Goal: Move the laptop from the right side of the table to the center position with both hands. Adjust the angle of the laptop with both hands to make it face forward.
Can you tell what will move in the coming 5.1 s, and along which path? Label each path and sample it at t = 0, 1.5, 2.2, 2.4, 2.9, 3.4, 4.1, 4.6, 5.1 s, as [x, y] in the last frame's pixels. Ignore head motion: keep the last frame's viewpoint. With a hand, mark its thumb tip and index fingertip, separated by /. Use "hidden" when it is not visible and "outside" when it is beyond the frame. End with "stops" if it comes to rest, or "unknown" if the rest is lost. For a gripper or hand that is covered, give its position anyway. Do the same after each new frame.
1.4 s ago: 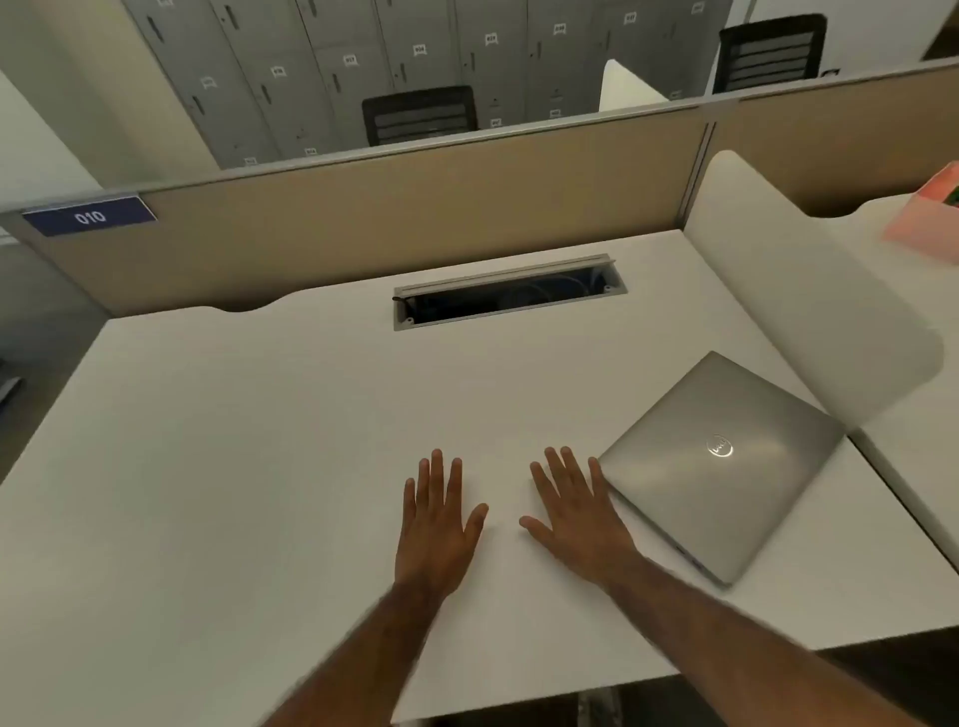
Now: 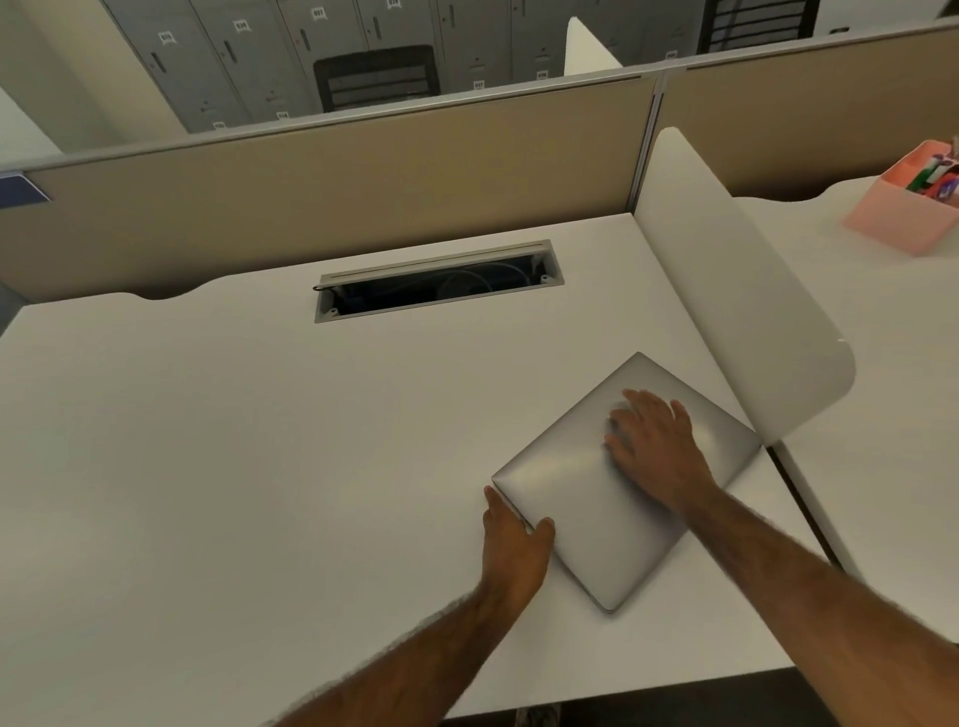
silver Dell laptop: [626, 465] [611, 463] [433, 447] [383, 445] [319, 450] [301, 448] [304, 452] [316, 443] [307, 437]
left hand: [548, 519]/[491, 481] [524, 512]/[522, 515] [354, 479]/[344, 486] [309, 474]/[307, 483] [257, 468]/[255, 479] [241, 471]/[238, 482] [235, 483]/[245, 481] [254, 490]/[257, 490] [266, 517]/[260, 522]
right hand: [614, 439]/[619, 420] [643, 417]/[669, 397] [493, 403]/[526, 387] [452, 404]/[491, 387] [402, 420]/[443, 405] [391, 418]/[433, 402] [395, 425]/[424, 422] [393, 399]/[429, 385] [366, 381]/[396, 361]

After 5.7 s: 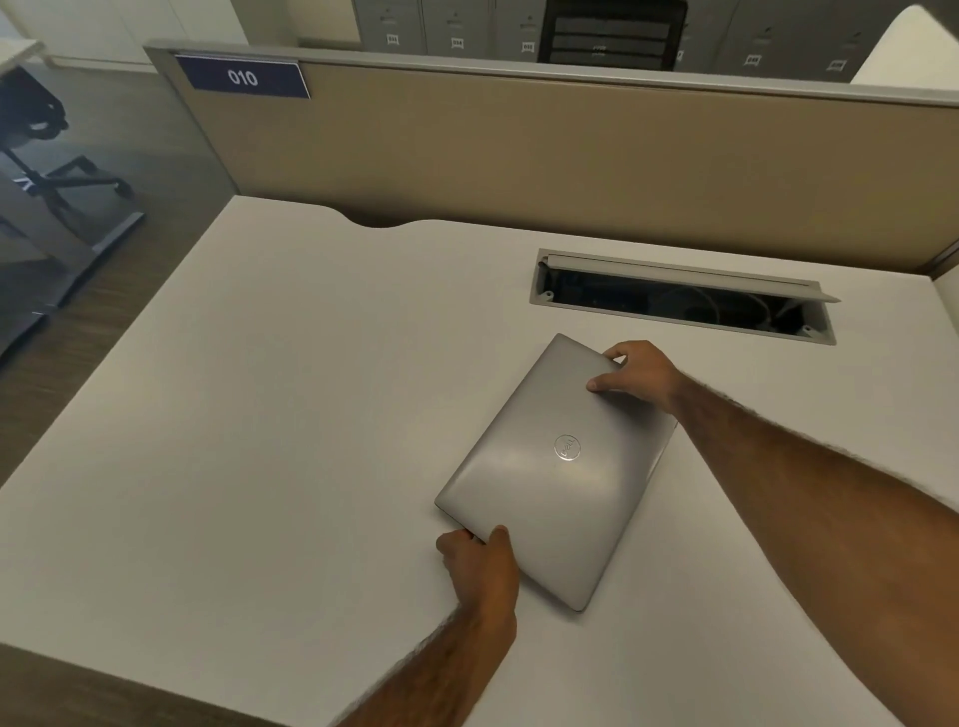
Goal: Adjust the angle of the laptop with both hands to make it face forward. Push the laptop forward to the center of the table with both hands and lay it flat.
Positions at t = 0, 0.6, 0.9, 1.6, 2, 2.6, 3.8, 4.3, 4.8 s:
left hand: [502, 535]/[482, 533] [504, 537]/[492, 538] [480, 468]/[439, 437] [511, 415]/[508, 403] [508, 416]/[502, 404] [519, 462]/[494, 443] [526, 501]/[496, 494] [495, 403]/[476, 391] [515, 386]/[495, 377]
right hand: [587, 387]/[605, 364] [592, 373]/[607, 361] [654, 454]/[670, 449] [613, 481]/[630, 481] [627, 460]/[626, 462] [622, 420]/[629, 410] [588, 418]/[603, 404] [657, 518]/[686, 509] [635, 522]/[664, 519]

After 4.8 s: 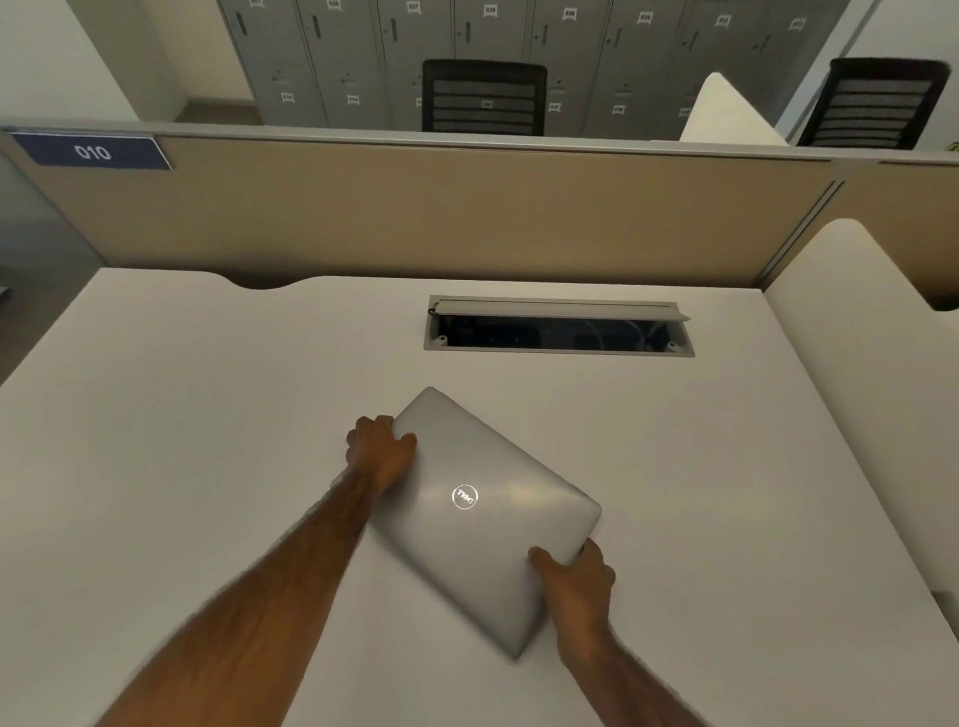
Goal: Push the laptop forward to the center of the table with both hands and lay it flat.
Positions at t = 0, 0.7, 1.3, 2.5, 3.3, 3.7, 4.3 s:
silver Dell laptop: [466, 501] [508, 487] [512, 483] [516, 484] [515, 483] [519, 483] [523, 499]
left hand: [410, 435]/[392, 429] [425, 468]/[399, 450] [428, 476]/[401, 461] [437, 490]/[411, 473] [465, 501]/[413, 461] [476, 521]/[446, 468] [487, 543]/[455, 513]
right hand: [534, 554]/[565, 544] [578, 480]/[619, 460] [579, 462]/[610, 445] [584, 473]/[618, 451] [583, 486]/[613, 457] [582, 514]/[601, 486] [548, 541]/[564, 521]

